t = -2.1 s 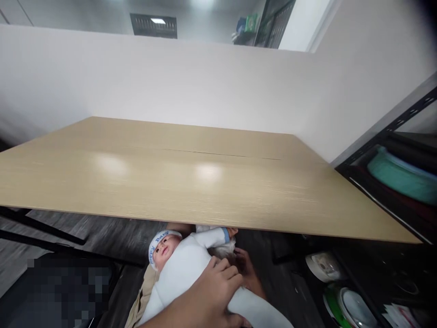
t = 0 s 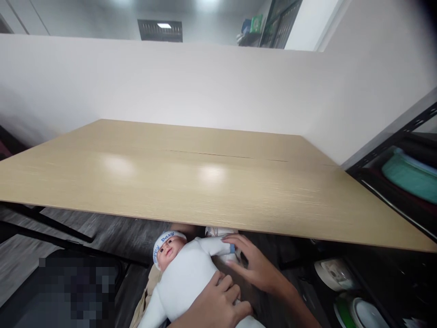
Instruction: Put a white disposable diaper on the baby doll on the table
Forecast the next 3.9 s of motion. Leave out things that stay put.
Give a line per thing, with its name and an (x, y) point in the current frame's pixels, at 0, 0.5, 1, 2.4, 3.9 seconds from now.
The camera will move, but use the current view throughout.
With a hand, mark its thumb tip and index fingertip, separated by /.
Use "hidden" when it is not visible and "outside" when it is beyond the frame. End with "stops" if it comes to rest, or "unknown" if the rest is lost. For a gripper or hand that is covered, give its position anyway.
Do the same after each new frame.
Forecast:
baby doll in white outfit: (193, 278) (180, 285) (194, 291) (220, 220) (217, 149)
left hand: (247, 313)/(242, 306) (237, 318)/(239, 311) (158, 297)/(146, 287) (182, 206)/(180, 195) (190, 147)/(186, 143)
right hand: (232, 259)/(223, 241) (197, 261)/(189, 246) (234, 271)/(221, 236) (259, 211)/(260, 206) (241, 151)/(243, 150)

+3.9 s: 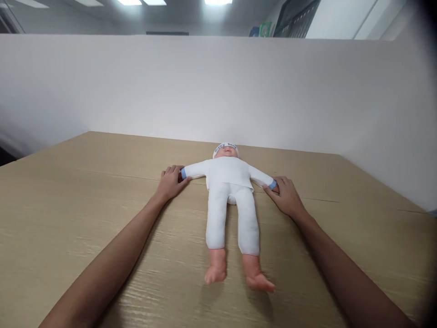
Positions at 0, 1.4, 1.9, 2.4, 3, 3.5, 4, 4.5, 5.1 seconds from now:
left hand: (191, 177)/(185, 169) outside unknown

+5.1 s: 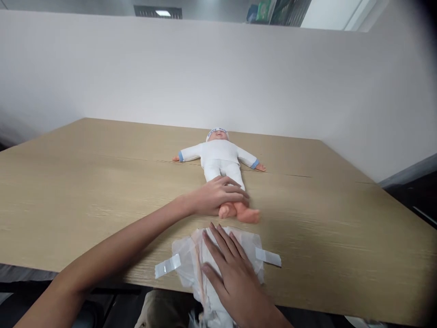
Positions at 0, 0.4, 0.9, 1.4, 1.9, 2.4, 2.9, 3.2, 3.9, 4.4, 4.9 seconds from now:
baby doll in white outfit: (221, 161) (213, 142) (226, 146) (223, 147) (220, 154) (219, 160) (219, 159) (219, 156) (219, 156) (219, 156) (221, 169)
white disposable diaper: (215, 282) (221, 254) (219, 221) (218, 194) (220, 203) (220, 203) (220, 203) (220, 203) (224, 178) (220, 162) (223, 183)
left hand: (236, 207)/(247, 206) (252, 167)/(253, 154) (243, 143)/(241, 135) (244, 154)/(242, 142) (242, 186)/(242, 169) (193, 205)/(205, 192) (187, 207)/(205, 201) (189, 201)/(207, 201) (209, 170)/(206, 173) (211, 147)/(206, 152) (207, 163)/(211, 171)
right hand: (205, 264)/(201, 234) (205, 215)/(202, 198) unknown

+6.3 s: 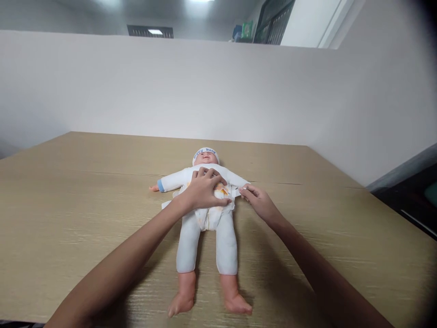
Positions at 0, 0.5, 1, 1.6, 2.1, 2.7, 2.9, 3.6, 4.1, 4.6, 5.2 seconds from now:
white disposable diaper: (210, 210) (209, 209) (206, 204) (201, 206) (201, 207) (201, 204) (198, 206) (207, 207) stops
left hand: (229, 202)/(227, 185) (226, 200)/(224, 183) (181, 189)/(184, 181) (173, 190)/(163, 200) (192, 175)/(194, 189) (189, 182)/(185, 179) (193, 209)/(195, 210) (205, 225)/(190, 228) (200, 224)/(195, 224) (199, 224)/(192, 220) (200, 223)/(195, 218)
right hand: (239, 187)/(244, 198) (223, 191)/(219, 188) (228, 202)/(217, 187) (187, 195)/(189, 191) (190, 186)/(187, 175) (204, 183)/(193, 171) (208, 193)/(201, 189) (214, 227)/(217, 233) (212, 230)/(212, 231) (214, 222)/(221, 217) (216, 225)/(217, 222)

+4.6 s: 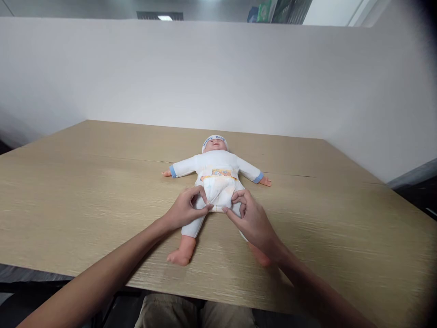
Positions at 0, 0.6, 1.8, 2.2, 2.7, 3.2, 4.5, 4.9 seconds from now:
baby doll in white outfit: (218, 170) (218, 170) (218, 170) (218, 170) (218, 170) (217, 171) outside outside
white disposable diaper: (219, 190) (219, 192) (218, 191) (217, 190) (218, 187) (220, 191) outside outside
left hand: (212, 207)/(205, 203) (213, 206)/(208, 202) (213, 196)/(211, 197) (207, 190)/(206, 193) (191, 185)/(193, 179) (196, 167)/(193, 160) unknown
right hand: (226, 206)/(233, 202) (228, 208)/(229, 206) (223, 200)/(224, 202) (228, 202)/(230, 204) (254, 199)/(255, 192) (240, 167)/(241, 167) (224, 326)/(209, 299) outside

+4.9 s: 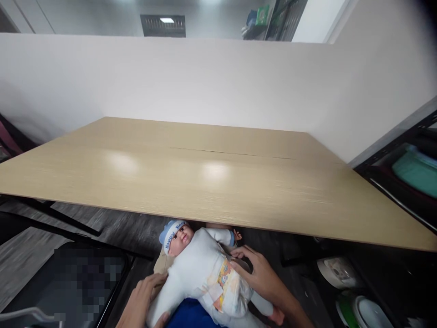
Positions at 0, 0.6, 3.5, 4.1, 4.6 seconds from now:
baby doll in white outfit: (203, 268) (208, 265) (189, 272) (193, 268) (192, 266)
white disposable diaper: (226, 288) (231, 284) (235, 247) (236, 269) (235, 264)
right hand: (233, 258)/(230, 255) (238, 245)/(235, 249) (235, 247)/(244, 241) (217, 233)/(215, 226) (216, 227)/(218, 221)

